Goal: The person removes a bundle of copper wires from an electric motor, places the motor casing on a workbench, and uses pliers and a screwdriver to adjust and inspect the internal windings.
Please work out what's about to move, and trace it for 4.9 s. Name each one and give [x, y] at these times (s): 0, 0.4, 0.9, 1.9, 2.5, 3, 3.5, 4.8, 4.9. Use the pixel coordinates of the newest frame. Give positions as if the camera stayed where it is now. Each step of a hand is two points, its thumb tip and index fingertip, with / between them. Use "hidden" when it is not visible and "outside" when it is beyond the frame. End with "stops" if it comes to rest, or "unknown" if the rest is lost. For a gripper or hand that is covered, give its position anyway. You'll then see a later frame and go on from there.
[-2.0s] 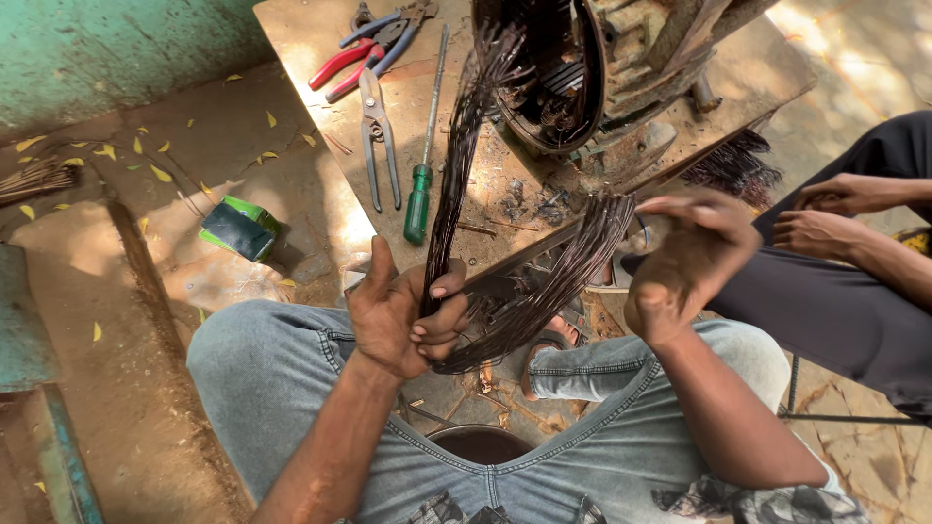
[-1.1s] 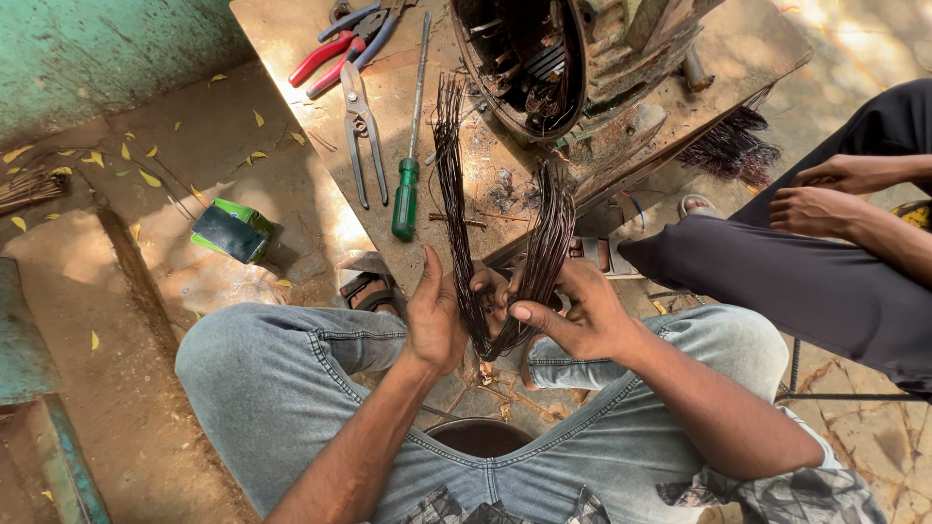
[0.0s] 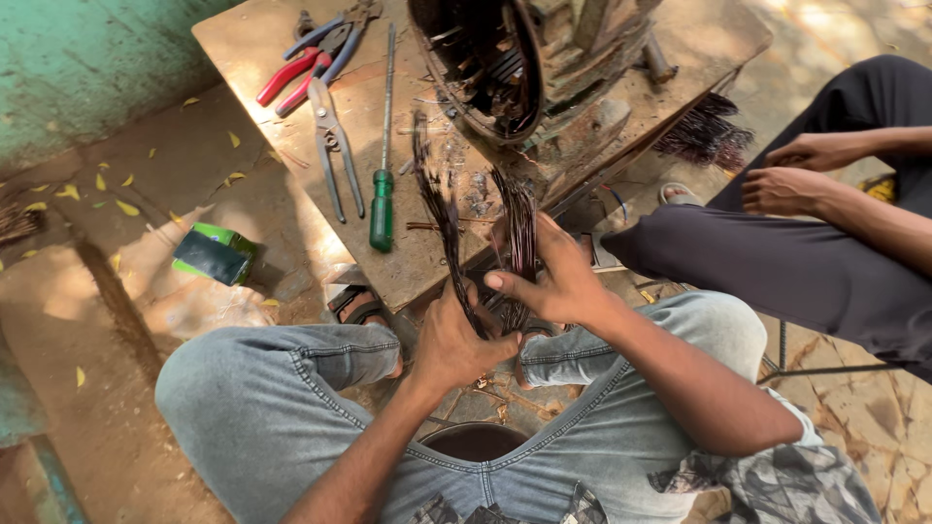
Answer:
bundle of dark copper wires: [492, 262] [543, 255] [569, 242] [571, 259] [550, 243] [587, 259] [836, 116] outside outside
ribbed electric motor casing: [532, 65] [532, 65] [532, 65] [532, 65] [532, 65] [532, 65] [532, 65] [518, 46] [504, 33]
left hand: [517, 339]/[480, 302] [540, 368]/[521, 339] [554, 346]/[543, 344] [537, 343]/[526, 342] [513, 307]/[512, 291] [505, 300]/[512, 293] [474, 196]/[480, 202] outside outside
right hand: [489, 284]/[500, 242] [517, 238]/[502, 252] [526, 256]/[522, 251] [525, 221]/[540, 261] [544, 287]/[536, 229] [606, 209]/[621, 204] [865, 110]/[826, 144] [735, 118]/[759, 126] [724, 118]/[752, 122]

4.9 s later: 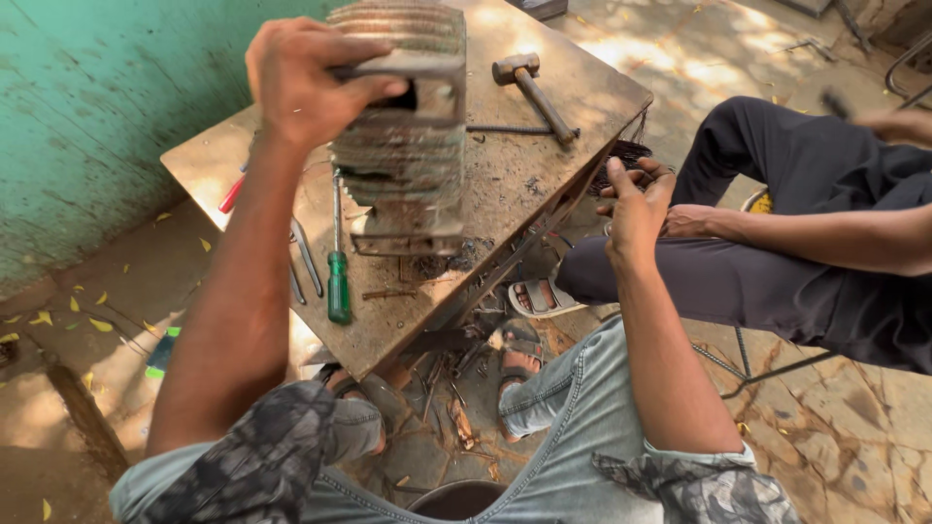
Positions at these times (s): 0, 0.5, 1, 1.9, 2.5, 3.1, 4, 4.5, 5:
ribbed electric motor casing: [400, 131] [378, 120] [384, 115] [392, 116] [385, 121] [390, 113] [392, 175] stops
left hand: [398, 88]/[378, 44] [434, 64]/[396, 73] [400, 119]/[384, 126] [303, 158]/[287, 171] [215, 48]/[229, 48] [464, 213]/[413, 170] [383, 285]/[364, 245] [379, 283]/[344, 242] [379, 280]/[363, 254]
right hand: [612, 162]/[638, 160] [549, 157]/[579, 146] [534, 136]/[562, 122] [493, 110]/[501, 104] [471, 182]/[478, 166] [509, 64]/[484, 70] [503, 211]/[480, 197] [481, 219]/[478, 217] [539, 202]/[539, 195]

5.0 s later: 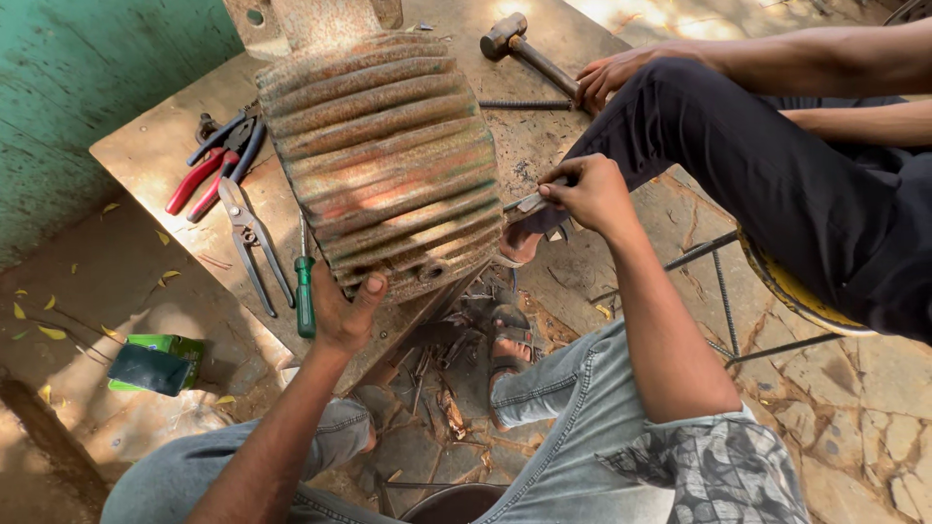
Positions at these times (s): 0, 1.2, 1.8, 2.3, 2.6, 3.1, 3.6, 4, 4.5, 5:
ribbed electric motor casing: [382, 163] [432, 163] [378, 135] [362, 120] [367, 102] [372, 133] [362, 128] [424, 119] [393, 131] [250, 153]
left hand: [376, 285]/[355, 254] [377, 252]/[389, 270] [330, 194]/[336, 203] [341, 158]/[328, 146] [336, 98]/[343, 128] [320, 121]/[324, 147] [318, 187]/[320, 196] [375, 193]/[375, 188] [259, 35]/[290, 46] [97, 99]/[125, 101]
right hand: [541, 189]/[540, 181] [531, 165]/[468, 164] [467, 120]/[417, 146] [467, 130]/[455, 185] [458, 92]/[453, 159] [447, 89]/[434, 113] [435, 81]/[435, 76] [518, 80]/[512, 79] [477, 136]/[492, 115] [353, 162]/[396, 113]

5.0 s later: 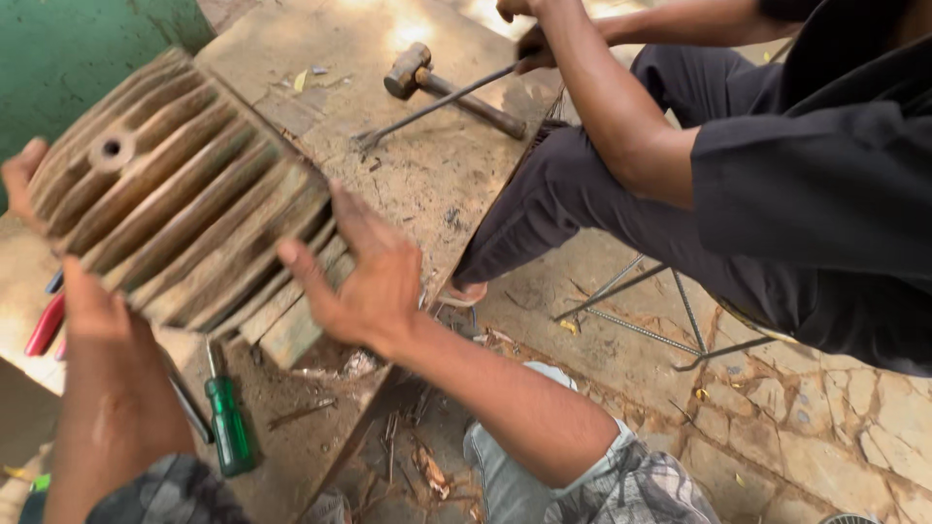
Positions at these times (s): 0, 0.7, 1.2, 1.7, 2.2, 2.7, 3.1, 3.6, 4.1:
ribbed electric motor casing: [189, 204] [390, 147] [374, 143] [371, 148] stops
left hand: [5, 147]/[42, 145] [224, 67]/[255, 91] [231, 16]/[227, 3] [287, 310]/[263, 308] [244, 323]/[226, 320] [266, 327]/[246, 323] [275, 334]/[257, 334] stops
right hand: [289, 241]/[343, 177] [547, 105]/[535, 106] [518, 101]/[529, 81] [400, 237]/[395, 214] [411, 254]/[398, 244] [406, 270]/[421, 257] [413, 210]/[409, 243] [413, 208]/[412, 246] [412, 212]/[405, 238]

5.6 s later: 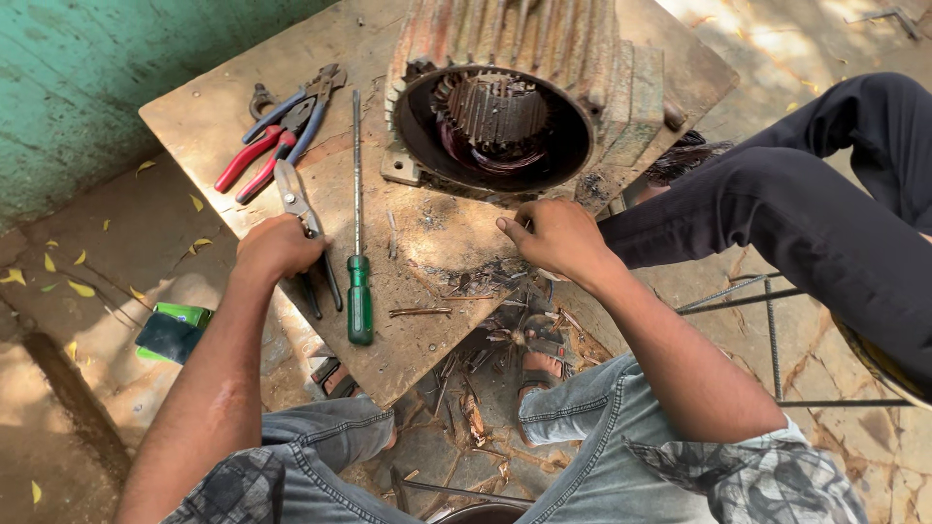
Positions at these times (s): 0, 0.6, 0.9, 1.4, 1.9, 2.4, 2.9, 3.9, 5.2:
grey metal tin snips: [306, 229] [391, 240] [502, 275] [543, 273] [549, 254] [522, 249] [508, 251] [492, 211] [509, 216]
left hand: [332, 242]/[300, 257] [382, 206]/[387, 227] [494, 267]/[499, 279] [542, 306]/[530, 299] [555, 299]/[541, 292] [541, 287]/[516, 288] [547, 272]/[558, 283] [529, 242]/[533, 244] [530, 245]/[533, 243]
right hand: [500, 225]/[518, 226] [479, 280]/[478, 294] [493, 348]/[484, 344] [510, 365]/[524, 354] [512, 361]/[557, 349] [536, 331]/[570, 329] [514, 326]/[520, 320] [486, 287]/[484, 276] [505, 300]/[520, 305]

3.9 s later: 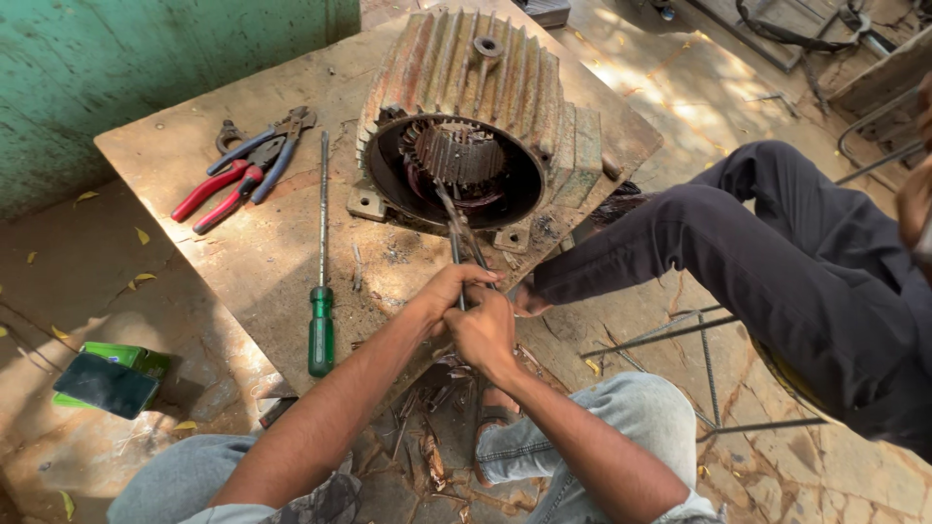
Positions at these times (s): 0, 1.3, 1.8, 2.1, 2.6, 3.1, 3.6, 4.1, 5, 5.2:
left hand: [494, 276]/[497, 278] [494, 280]/[498, 278] [487, 289]/[505, 262] [486, 289]/[505, 258] [501, 280]/[515, 269] [511, 260]/[496, 265] [508, 246]/[492, 264] [502, 242]/[486, 263] [506, 241]/[493, 266] [497, 241]/[489, 261]
right hand: [454, 316]/[452, 307] [471, 330]/[485, 336] [463, 333]/[517, 299] [466, 328]/[525, 292] [468, 336]/[529, 290] [478, 318]/[501, 296] [477, 302]/[500, 284] [478, 308]/[487, 284] [484, 308]/[489, 282] [481, 316]/[486, 299]

